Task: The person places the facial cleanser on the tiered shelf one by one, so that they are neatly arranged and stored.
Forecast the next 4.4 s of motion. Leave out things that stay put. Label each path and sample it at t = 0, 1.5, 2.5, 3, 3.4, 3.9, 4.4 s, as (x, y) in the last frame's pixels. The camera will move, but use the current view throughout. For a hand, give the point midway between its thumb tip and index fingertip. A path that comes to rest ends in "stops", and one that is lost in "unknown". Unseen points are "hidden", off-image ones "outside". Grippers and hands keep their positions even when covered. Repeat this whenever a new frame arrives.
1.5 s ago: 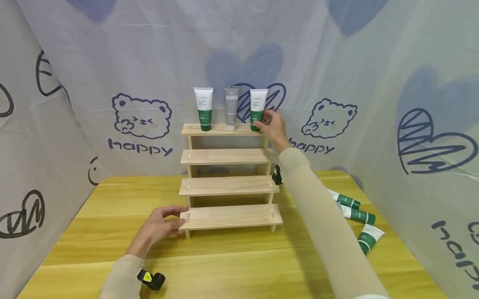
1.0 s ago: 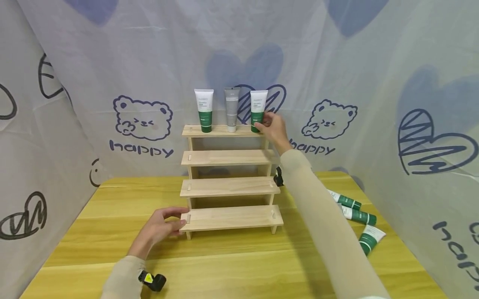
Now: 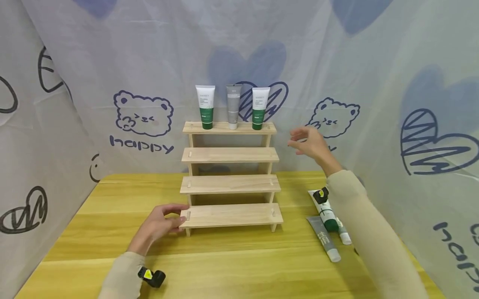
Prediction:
tall white tube with green cap: (325, 212) (325, 212) (318, 208) (317, 208) (316, 205) (314, 189) (305, 168)
right hand: (285, 139) (321, 194) (317, 206) (314, 204) (313, 201) (310, 188) (302, 168)

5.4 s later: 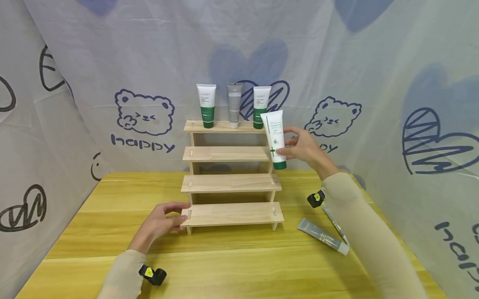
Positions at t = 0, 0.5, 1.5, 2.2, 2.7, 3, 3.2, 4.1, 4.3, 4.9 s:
tall white tube with green cap: (275, 140) (262, 135) (243, 130) (237, 129) stops
right hand: (276, 142) (263, 138) (244, 133) (239, 133) (238, 134) (237, 133) (238, 133) (269, 140) (276, 144) (296, 163)

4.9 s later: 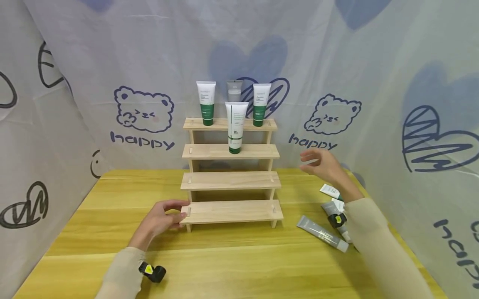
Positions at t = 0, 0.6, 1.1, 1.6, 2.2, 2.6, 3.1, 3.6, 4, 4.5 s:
white and green cleanser tube: (339, 204) (339, 204) (339, 204) (339, 204) (354, 212) (354, 212) (353, 212) (354, 212) (354, 212) (353, 206)
right hand: (295, 161) (315, 176) (337, 188) (350, 200) (350, 204) (349, 206) (348, 206) (349, 207) (348, 208) (348, 203)

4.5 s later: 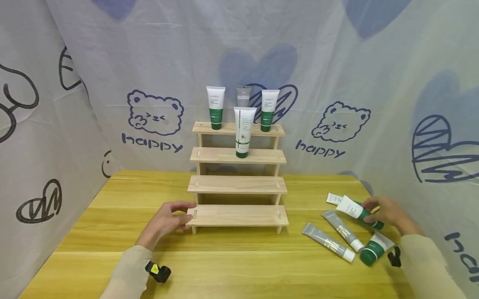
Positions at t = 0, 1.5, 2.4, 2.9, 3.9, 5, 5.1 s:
white and green cleanser tube: (360, 213) (320, 182) (305, 176) (296, 174) (276, 169) (262, 167) (260, 167)
right hand: (355, 211) (315, 183) (303, 178) (295, 175) (277, 171) (262, 168) (260, 168)

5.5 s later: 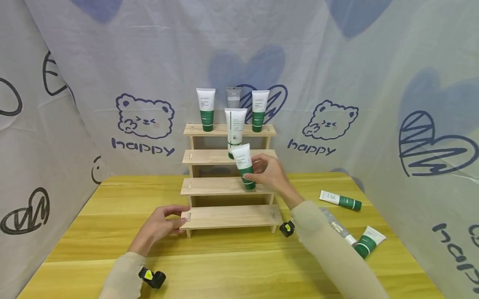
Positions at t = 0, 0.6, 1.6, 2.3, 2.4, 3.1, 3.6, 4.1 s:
white and green cleanser tube: (245, 167) (236, 167) (224, 169) stops
right hand: (245, 168) (237, 168) (225, 169) (223, 170) (223, 170) (222, 171) (232, 172) (249, 173)

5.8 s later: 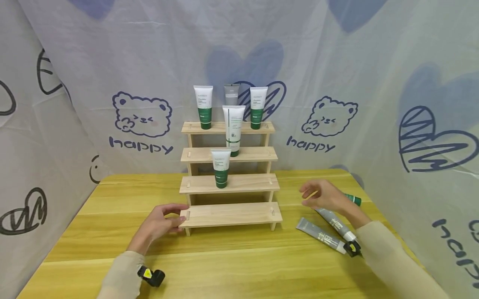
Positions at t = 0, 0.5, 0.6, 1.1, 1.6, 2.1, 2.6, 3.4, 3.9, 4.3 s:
right hand: (296, 196) (306, 207) (308, 208) (320, 210) (333, 213) (349, 221) (360, 230) (354, 229) (354, 230) (355, 225)

